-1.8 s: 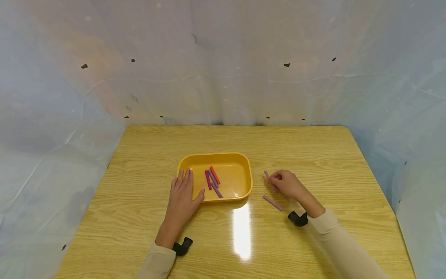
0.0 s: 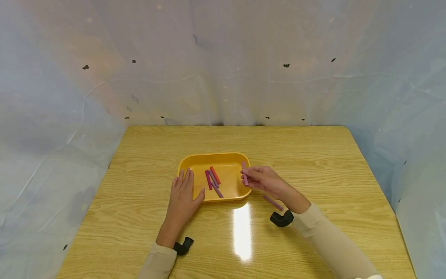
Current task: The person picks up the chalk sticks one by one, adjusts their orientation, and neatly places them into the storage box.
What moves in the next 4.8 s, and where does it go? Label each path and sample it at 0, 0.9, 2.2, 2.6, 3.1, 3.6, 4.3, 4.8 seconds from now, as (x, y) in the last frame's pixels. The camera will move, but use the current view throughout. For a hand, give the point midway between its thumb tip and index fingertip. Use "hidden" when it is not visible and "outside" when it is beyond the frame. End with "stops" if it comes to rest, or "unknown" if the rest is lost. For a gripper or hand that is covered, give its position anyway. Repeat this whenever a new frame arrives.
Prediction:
pink chalk stick: (245, 174) (228, 173) (223, 182) (223, 185) stops
right hand: (241, 174) (224, 173) (220, 184) (220, 187) stops

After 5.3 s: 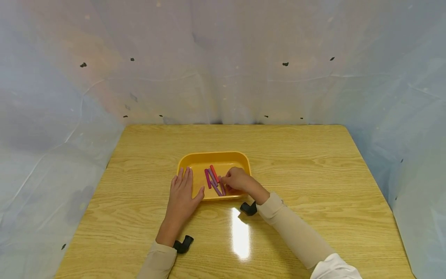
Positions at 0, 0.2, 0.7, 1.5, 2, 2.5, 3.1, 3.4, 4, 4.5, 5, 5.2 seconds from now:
mauve-pink chalk stick: hidden hidden (272, 200) (272, 200) (272, 200) (271, 200) (271, 200) (270, 201) (271, 200) (271, 199) (272, 194) (273, 191)
right hand: (220, 184) (221, 183) (234, 176) (265, 183) (271, 193) (270, 201) (269, 203) (269, 203) (269, 203) (270, 201) (271, 196) (271, 191)

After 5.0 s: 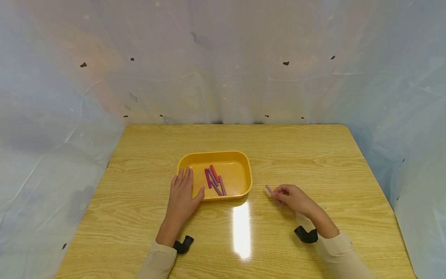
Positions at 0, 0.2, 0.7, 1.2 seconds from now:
mauve-pink chalk stick: (272, 195) (273, 191) (271, 182) (265, 175)
right hand: (272, 196) (272, 191) (269, 183) (263, 176)

